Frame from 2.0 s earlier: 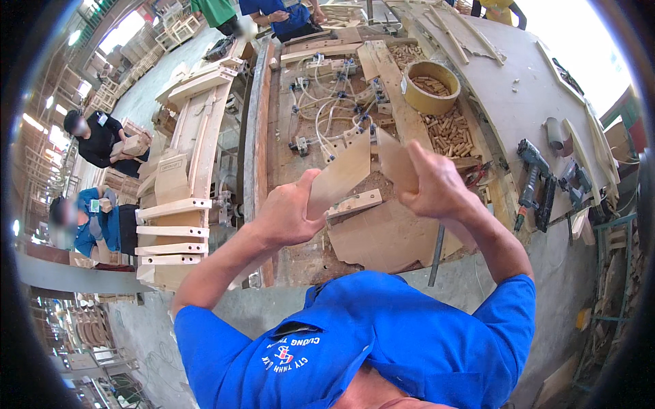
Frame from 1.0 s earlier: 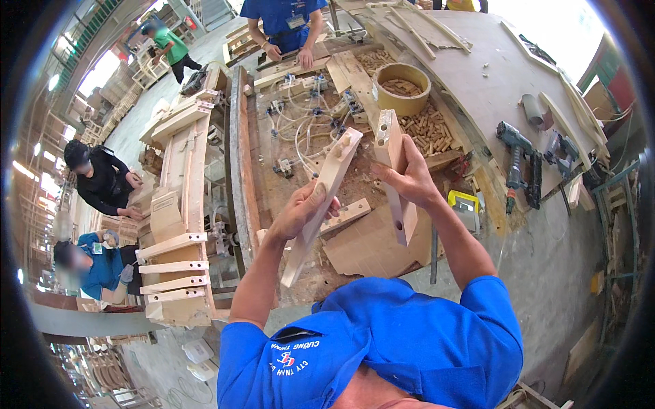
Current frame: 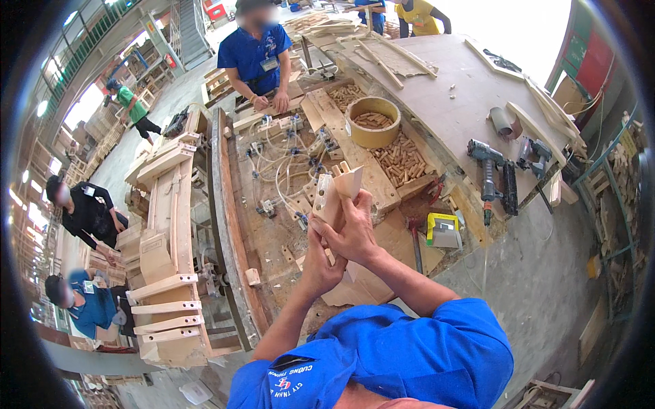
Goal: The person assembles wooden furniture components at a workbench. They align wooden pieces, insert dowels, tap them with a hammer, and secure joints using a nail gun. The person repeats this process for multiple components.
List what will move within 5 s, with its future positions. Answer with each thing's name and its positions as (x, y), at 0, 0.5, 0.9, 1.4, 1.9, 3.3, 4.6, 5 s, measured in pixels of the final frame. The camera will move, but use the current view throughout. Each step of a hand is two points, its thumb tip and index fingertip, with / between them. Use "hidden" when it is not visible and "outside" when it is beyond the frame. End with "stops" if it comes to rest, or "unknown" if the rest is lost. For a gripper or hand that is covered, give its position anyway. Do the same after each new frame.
mitred wooden piece with dowels: (346, 199) (346, 211) (355, 212) (339, 231) (322, 229) (388, 221) (392, 236) (391, 236)
mitred wooden piece with holes: (325, 210) (307, 230) (275, 245) (275, 266) (250, 249) (330, 195) (352, 203) (354, 201)
red-headed hammer: (417, 243) (417, 243) (417, 243) (417, 243) (417, 243) (417, 251) (495, 93) (440, 188)
left hand: (344, 250)/(313, 213) (306, 230)/(292, 208) (267, 228)/(281, 226) (265, 243)/(288, 239) (264, 246)/(266, 230) (343, 212)/(330, 190) (365, 222)/(351, 196) (366, 222)/(349, 195)
right hand: (312, 226)/(338, 189) (337, 204)/(340, 195) (341, 199)/(360, 165) (322, 227)/(322, 194) (309, 231)/(304, 197) (412, 253)/(423, 244) (490, 146)/(481, 121) (460, 204)/(457, 177)

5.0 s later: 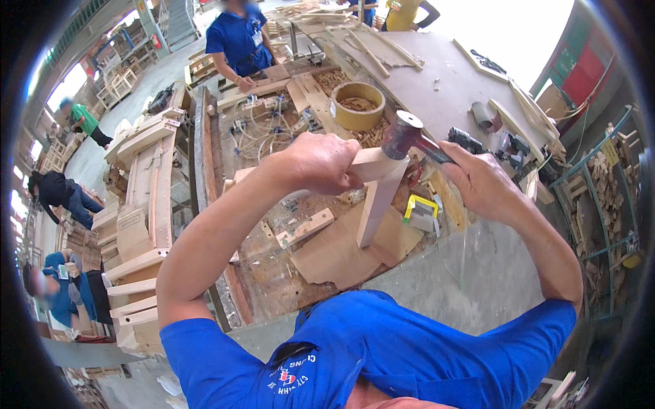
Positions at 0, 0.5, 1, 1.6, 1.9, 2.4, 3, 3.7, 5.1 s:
mitred wooden piece with dowels: (378, 202) (381, 200) (381, 195) (379, 200) (374, 199) (362, 200) (332, 199) (300, 94) (332, 164)
mitred wooden piece with holes: (343, 167) (319, 170) (328, 161) (329, 168) (321, 172) (296, 177) (257, 177) (308, 184) (301, 213)
red-headed hammer: (430, 149) (432, 144) (574, 118) (534, 121) (483, 84) (444, 142) (383, 210) (385, 216) (385, 216)
left hand: (354, 187)/(338, 161) (309, 201)/(295, 165) (310, 190)/(298, 154) (307, 200)/(303, 162) (300, 208)/(298, 170) (283, 207)/(281, 177) (258, 186)/(250, 184) (286, 208)/(273, 186) (274, 244)/(271, 224)
right hand: (446, 170)/(443, 148) (451, 163)/(447, 143) (561, 78)/(556, 85) (509, 112)/(513, 108) (497, 108)/(488, 94) (443, 165)/(437, 153) (383, 219)/(388, 205) (306, 182)/(304, 176) (338, 210)/(338, 210)

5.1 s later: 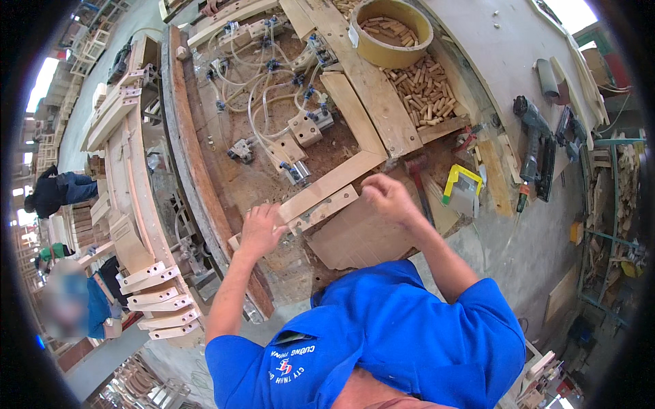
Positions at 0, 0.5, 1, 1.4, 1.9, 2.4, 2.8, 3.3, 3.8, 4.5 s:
grey pneumatic nail gun: (535, 141) (535, 141) (535, 141) (535, 141) (535, 141) (535, 141) (535, 141) (535, 141) (534, 130) (459, 183)
left hand: (286, 227)/(279, 203) (275, 234)/(278, 208) (271, 209)/(264, 193) (247, 156)/(245, 154) (247, 157)/(246, 155) (258, 184)/(249, 175) (321, 231)/(315, 221) (339, 244)/(332, 234) (362, 236)/(357, 225) (410, 207)/(410, 198)
right hand: (365, 188)/(363, 183) (382, 134)/(398, 111) (364, 141)/(392, 99) (364, 142)/(390, 98) (365, 143)/(391, 98) (413, 166)/(424, 149) (444, 193)/(449, 184) (467, 166)/(469, 159) (534, 138)/(545, 122) (460, 190)/(457, 169)

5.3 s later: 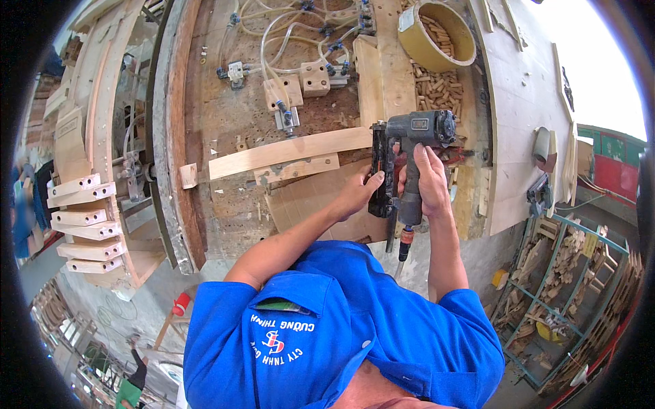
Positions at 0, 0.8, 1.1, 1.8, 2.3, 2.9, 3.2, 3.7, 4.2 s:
red-headed hammer: (391, 227) (391, 227) (391, 227) (391, 227) (391, 227) (391, 227) (399, 197) (436, 184) (401, 167)
grey pneumatic nail gun: (409, 158) (545, 178) (510, 173) (508, 174) (509, 174) (510, 174) (511, 184) stops
left hand: (386, 173)/(389, 172) (332, 184)/(328, 171) (311, 182)/(306, 170) (314, 184)/(307, 166) (307, 187)/(301, 159) (309, 188)/(307, 161) stops
right hand: (419, 145)/(402, 150) (535, 176)/(541, 175) (507, 169)/(520, 164) (502, 170)/(519, 163) (502, 170)/(519, 164) (504, 172)/(521, 166) (397, 199)/(407, 191) (432, 181)/(423, 187) (408, 160)/(406, 160)

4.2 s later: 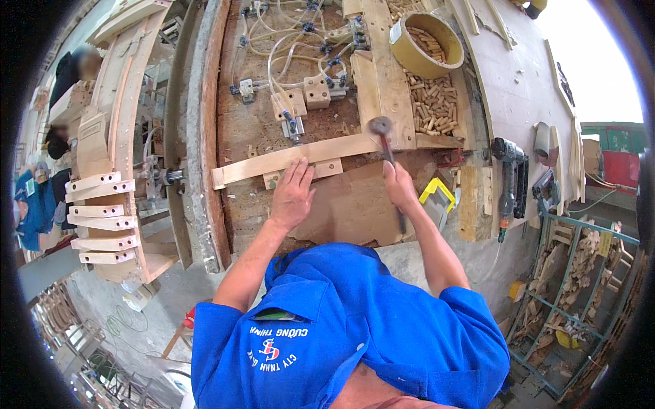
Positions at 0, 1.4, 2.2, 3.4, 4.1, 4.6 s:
red-headed hammer: (390, 158) (401, 100) (400, 105) stops
grey pneumatic nail gun: (511, 176) (511, 176) (504, 158) (401, 148) (401, 148) (425, 149)
left hand: (312, 192)/(310, 167) (308, 193)/(308, 169) (328, 194)/(321, 173) (388, 168)/(387, 154) (387, 168)/(388, 154) (397, 174)/(394, 162)
right hand: (400, 156)/(400, 159) (402, 113)/(407, 105) (504, 162)/(515, 156) (395, 134)/(391, 144) (394, 136)/(390, 147) (425, 136)/(420, 146)

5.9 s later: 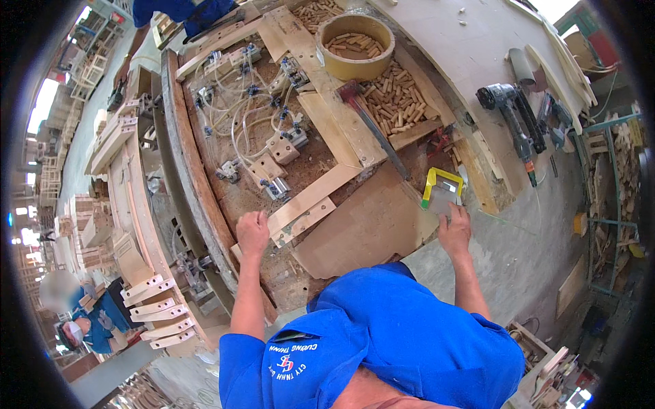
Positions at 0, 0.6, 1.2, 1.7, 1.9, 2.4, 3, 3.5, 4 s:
mitred wooden piece with dowels: (330, 128) (330, 128) (330, 128) (331, 130) (341, 89) outside outside outside outside
mitred wooden piece with holes: (305, 201) (298, 206) (293, 208) (279, 236) (310, 203) (399, 83) (422, 8) outside outside
pair of drilled wooden pieces: (173, 338) (173, 338) (173, 338) (173, 338) (173, 338) (173, 338) (173, 338) (173, 338) (221, 309)
left hand: (264, 210)/(260, 214) (271, 216)/(269, 222) (272, 211)/(271, 214) (249, 219)/(253, 231) (267, 210)/(274, 222) (321, 119)/(325, 125) (186, 287)/(188, 288) (175, 348)/(159, 335) (236, 317)/(217, 305)
right hand: (442, 215)/(450, 199) (423, 169)/(429, 159) (397, 185)/(396, 178) (376, 192)/(374, 182) (393, 194)/(396, 179) (374, 122)/(380, 111) (417, 5)/(433, 7) (404, 97)/(406, 87) (401, 164)/(400, 152)

